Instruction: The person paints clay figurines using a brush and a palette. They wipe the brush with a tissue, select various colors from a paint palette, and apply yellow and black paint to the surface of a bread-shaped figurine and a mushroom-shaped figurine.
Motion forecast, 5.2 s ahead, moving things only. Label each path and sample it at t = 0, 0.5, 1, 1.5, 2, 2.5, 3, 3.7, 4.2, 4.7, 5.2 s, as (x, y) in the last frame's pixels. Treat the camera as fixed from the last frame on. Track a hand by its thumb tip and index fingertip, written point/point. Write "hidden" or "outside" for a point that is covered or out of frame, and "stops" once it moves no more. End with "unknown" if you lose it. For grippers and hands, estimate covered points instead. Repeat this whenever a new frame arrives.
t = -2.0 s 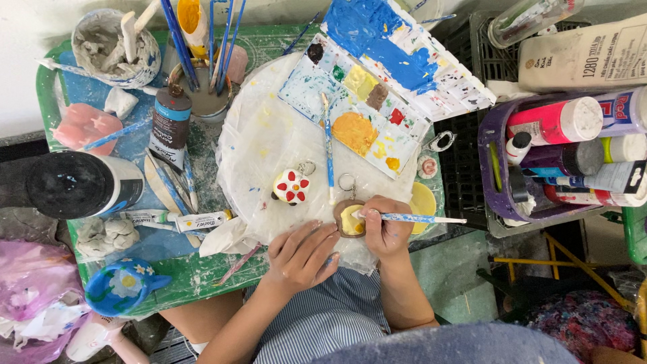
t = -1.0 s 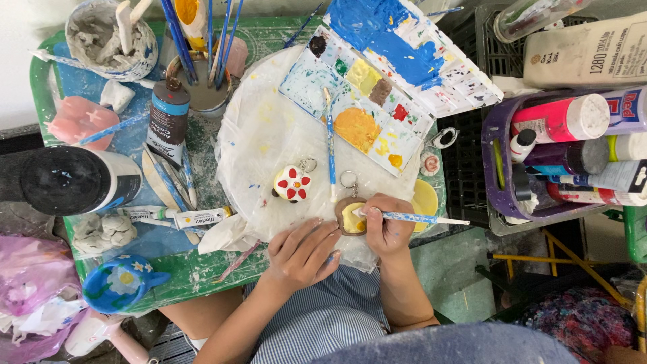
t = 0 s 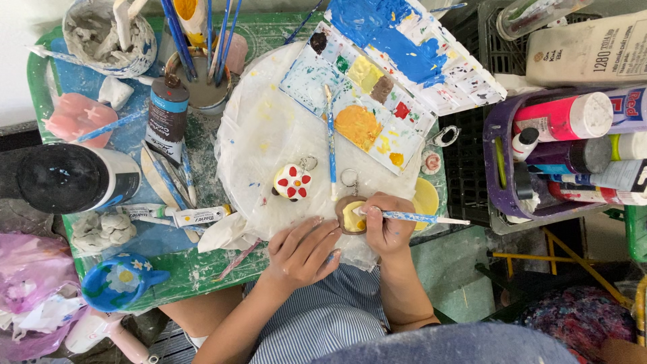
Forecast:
blue and white paintbrush: (411, 216) (412, 216) (414, 215) (413, 216) (413, 216) (415, 215) (413, 215) (428, 211) (439, 211) (429, 217) (427, 216)
right hand: (372, 204)/(369, 207) (371, 204)/(369, 206) (373, 204)/(369, 206) (373, 204)/(370, 206) (372, 204)/(369, 206) (375, 204)/(371, 207) (372, 204)/(369, 206) (387, 204)/(379, 206) (402, 205)/(393, 205) (388, 206)/(384, 204) (387, 206)/(382, 203)

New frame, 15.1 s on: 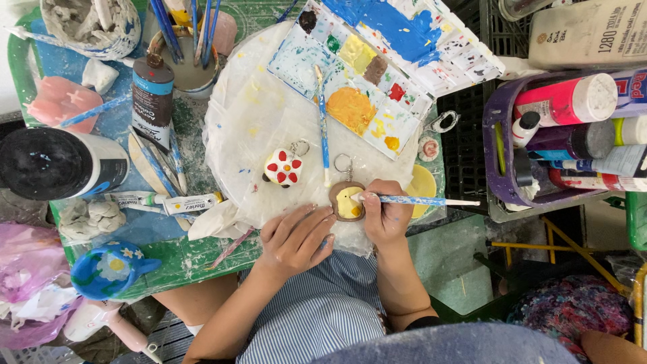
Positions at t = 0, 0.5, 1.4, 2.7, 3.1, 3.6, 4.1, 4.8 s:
blue and white paintbrush: (416, 200) (426, 194) (418, 197) (441, 170) (411, 177) (422, 186) (417, 151) (437, 206)
left hand: (329, 229)/(331, 216) (329, 228)/(330, 216) (329, 229)/(330, 216) (328, 228)/(326, 215) (328, 226)/(327, 213) (329, 226)/(328, 213) (325, 232)/(326, 224) (376, 308)/(359, 233)
right hand: (370, 191)/(370, 192) (383, 191)/(380, 190) (372, 190)/(372, 191) (405, 168)/(397, 176) (374, 175)/(369, 177) (378, 180)/(375, 181) (390, 156)/(379, 167) (403, 189)/(390, 185)

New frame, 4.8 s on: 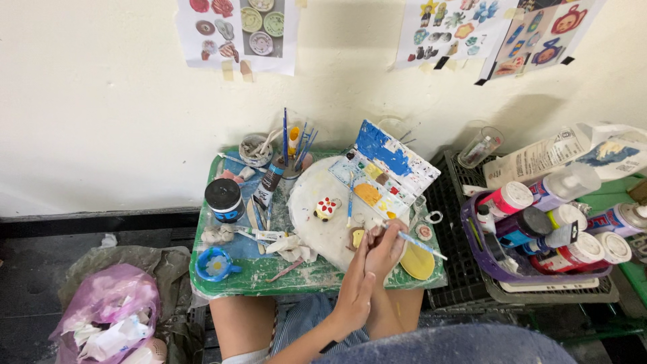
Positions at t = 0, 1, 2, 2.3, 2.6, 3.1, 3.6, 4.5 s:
left hand: (372, 271)/(364, 236) (351, 264)/(353, 253) (349, 267)/(351, 257) stops
right hand: (391, 227)/(384, 227) (384, 240)/(383, 243) stops

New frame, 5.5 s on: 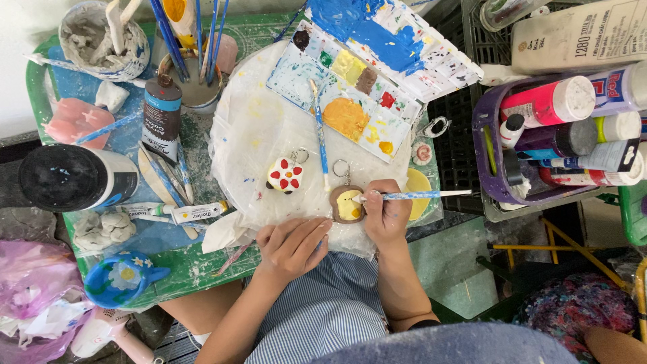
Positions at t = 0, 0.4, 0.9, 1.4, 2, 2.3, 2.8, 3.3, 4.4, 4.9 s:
blue and white paintbrush: (412, 195) (429, 186) (412, 96) (324, 10) (430, 121) (430, 198) (418, 202) (417, 205) stops
left hand: (323, 231)/(325, 222) (322, 232)/(327, 222) (327, 240)/(329, 227) stops
right hand: (372, 191)/(370, 194) (397, 176)/(395, 179) (366, 97)/(374, 97) (296, 25)/(309, 22) (373, 104)/(378, 98) (395, 194)/(392, 194) (382, 197)/(380, 195) stops

